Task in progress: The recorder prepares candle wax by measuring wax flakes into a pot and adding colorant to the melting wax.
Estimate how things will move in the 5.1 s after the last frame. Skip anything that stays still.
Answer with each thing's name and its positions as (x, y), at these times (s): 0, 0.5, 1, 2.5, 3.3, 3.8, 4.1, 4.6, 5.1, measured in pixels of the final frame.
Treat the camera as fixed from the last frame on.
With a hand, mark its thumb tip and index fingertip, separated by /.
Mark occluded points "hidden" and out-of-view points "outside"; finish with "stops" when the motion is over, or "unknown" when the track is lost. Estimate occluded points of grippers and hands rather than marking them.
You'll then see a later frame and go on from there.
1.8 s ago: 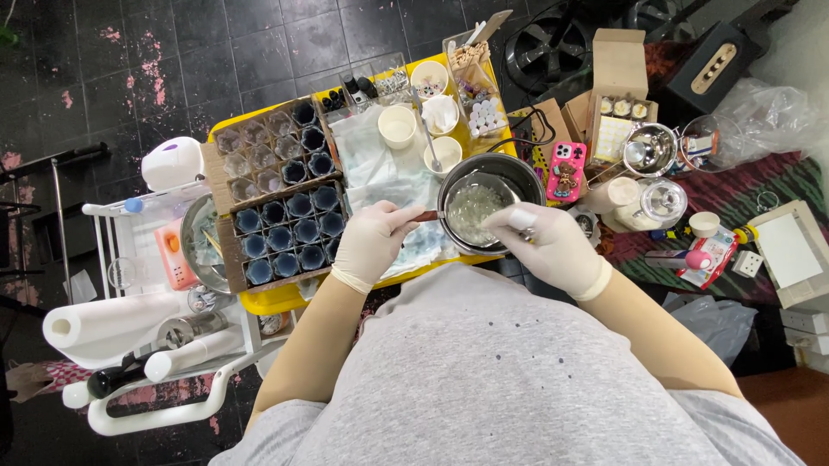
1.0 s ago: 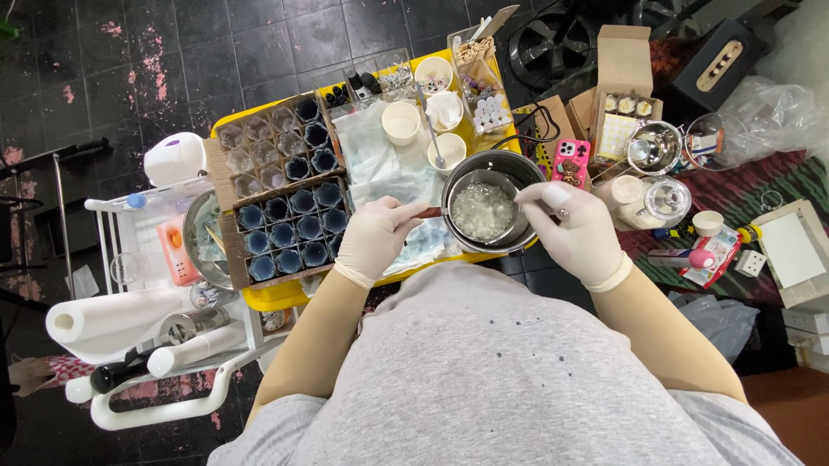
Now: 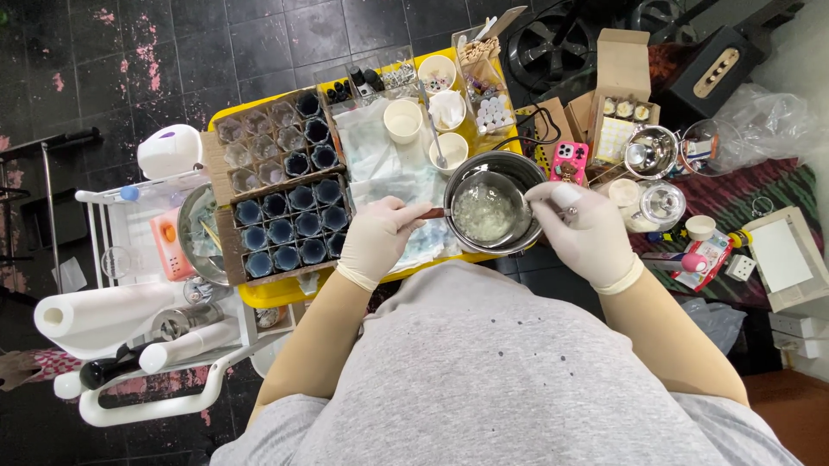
long metal stirring spoon: (531, 202) (533, 206) (526, 220) (533, 200) (512, 214) (541, 184) (547, 181) (564, 174) (585, 171)
small steel melting pot with wooden handle: (487, 208) (485, 206) (483, 206) (486, 206) (485, 202) (488, 201) (490, 197) (485, 187) (488, 191)
right hand: (533, 206)/(528, 200) (529, 213)/(521, 206) (520, 226)/(515, 220) (534, 204)/(530, 198) (505, 221)/(497, 214) (539, 188)/(530, 181) (559, 169)/(548, 164) (576, 161)/(564, 155) (606, 149)/(593, 144)

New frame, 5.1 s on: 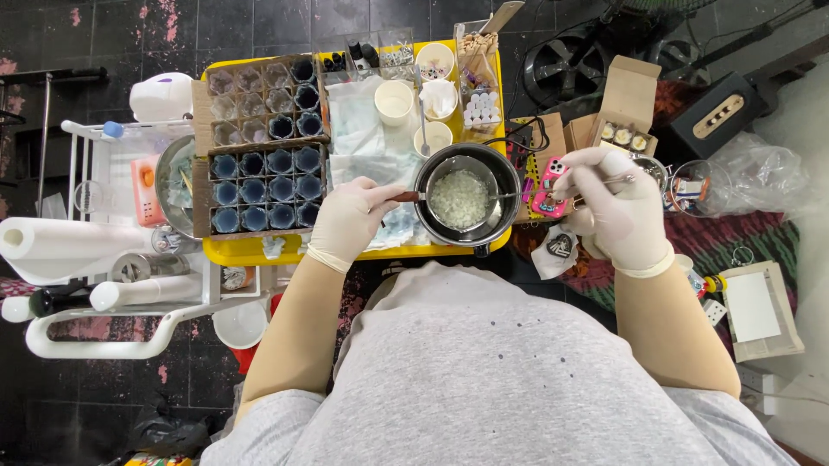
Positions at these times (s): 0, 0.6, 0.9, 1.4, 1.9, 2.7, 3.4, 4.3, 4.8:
long metal stirring spoon: (554, 189) (548, 191) (554, 195) (537, 198) (536, 198) (532, 206) (513, 209) (489, 216) (490, 216)
right hand: (577, 171)/(566, 164) (572, 166)/(561, 169) (578, 175)/(569, 174) (549, 190)/(539, 181) (551, 193)/(542, 183) (536, 208)/(528, 195) (502, 210)/(504, 201) (481, 215)/(480, 209) (487, 214)/(484, 208)

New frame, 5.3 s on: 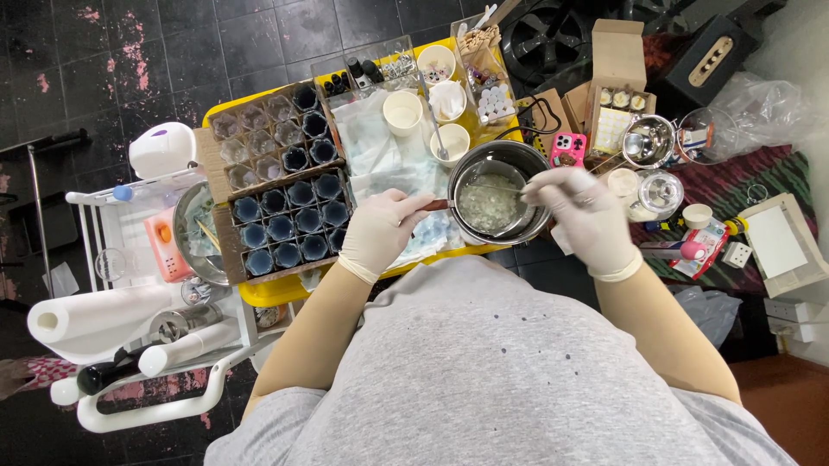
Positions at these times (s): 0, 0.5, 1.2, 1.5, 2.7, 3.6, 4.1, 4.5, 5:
long metal stirring spoon: (536, 193) (576, 189) (574, 197) (585, 205) (604, 193) (591, 176) (617, 172) (580, 188) (583, 192)
right hand: (544, 190)/(534, 185) (599, 175)/(597, 168) (584, 194)/(586, 181) (595, 204)/(594, 196) (625, 188)/(621, 178) (613, 158)/(610, 149) (656, 155)/(649, 153) (622, 188)/(607, 179) (638, 191)/(612, 187)

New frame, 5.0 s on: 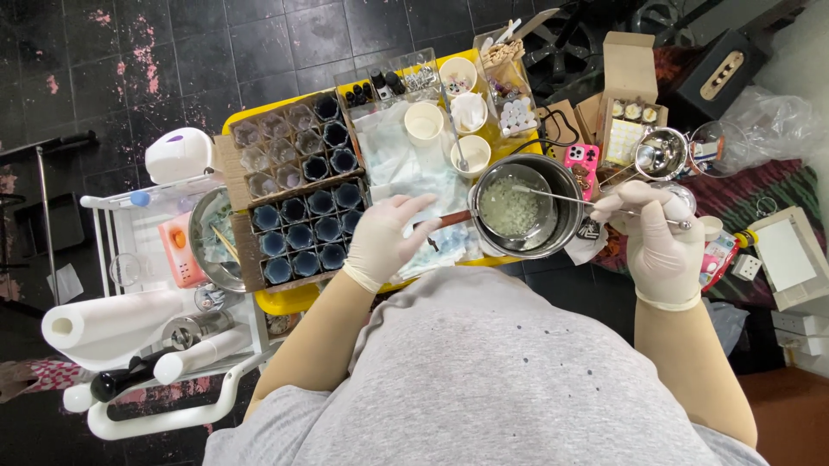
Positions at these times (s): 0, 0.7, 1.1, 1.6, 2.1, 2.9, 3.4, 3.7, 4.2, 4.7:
long metal stirring spoon: (596, 205) (591, 219) (585, 217) (588, 216) stops
left hand: (436, 224)/(433, 200) (361, 87)/(350, 87) (357, 100)/(356, 100) (358, 109)/(362, 95) (350, 96)/(361, 91) (355, 102)/(359, 99) (354, 97)/(348, 94) (362, 98)/(357, 95) (345, 94)/(350, 95) (349, 89)/(350, 91)
right hand: (651, 204)/(625, 200) (651, 224)/(624, 222) (643, 222)/(617, 220) (642, 218)/(618, 215) stops

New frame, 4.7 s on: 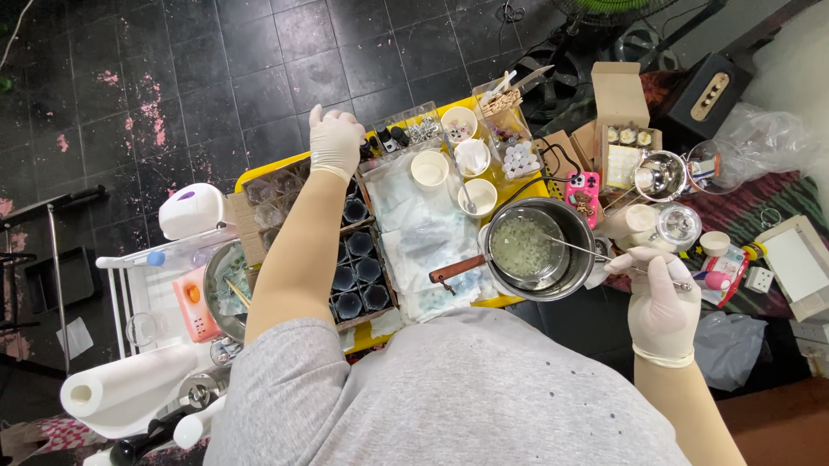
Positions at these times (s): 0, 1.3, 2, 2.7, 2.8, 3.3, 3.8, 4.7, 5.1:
long metal stirring spoon: (614, 260) (608, 260) (604, 264) (626, 277) (636, 273) (631, 253) (640, 255) (599, 214) (614, 217)
small purple dye bottle: hidden hidden (407, 164) (508, 251) (512, 251) (522, 253) (528, 254) (576, 250) (579, 250)
small black bottle cap: hidden hidden (394, 160) (496, 243) (500, 243) (509, 246) (515, 246) (563, 247) (565, 249)
left hand: (359, 138)/(360, 140) (355, 149)/(351, 147) (391, 167)/(390, 158) (499, 253)/(492, 245) (504, 253)/(497, 244) (516, 254)/(506, 250) (518, 256)/(512, 247) (566, 259)/(570, 231) (568, 251)/(551, 243)
right hand: (658, 261)/(636, 254) (652, 262)/(630, 254) (668, 265)/(639, 260) (682, 254)/(654, 279) (698, 253)/(672, 275) (690, 229)/(655, 246) (711, 233)/(670, 250) (572, 263)/(572, 243) (573, 263)/(587, 243)

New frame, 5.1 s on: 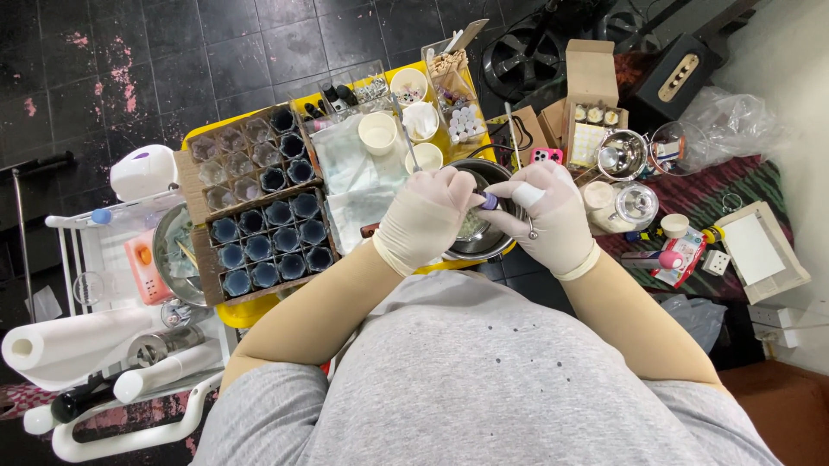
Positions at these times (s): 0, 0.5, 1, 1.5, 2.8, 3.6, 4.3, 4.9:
long metal stirring spoon: (519, 168) (517, 178) (518, 180) (536, 184) (518, 140) (522, 136) (534, 130) (541, 144)
small purple dye bottle: (488, 202) (496, 206) (498, 211) (504, 200) (476, 181) (479, 176) (485, 173) (489, 185)
left hand: (480, 203)/(464, 196) (485, 198)/(466, 202) (486, 212)/(476, 201) (457, 174)/(453, 195) (436, 190)/(433, 202) (436, 193)/(433, 206) stops
right hand: (483, 214)/(494, 194) (483, 222)/(489, 198) (482, 225)/(493, 202) (492, 213)/(506, 193) (496, 184)/(492, 179) (500, 177)/(497, 174) (505, 172)/(506, 170) (511, 185)/(507, 179)

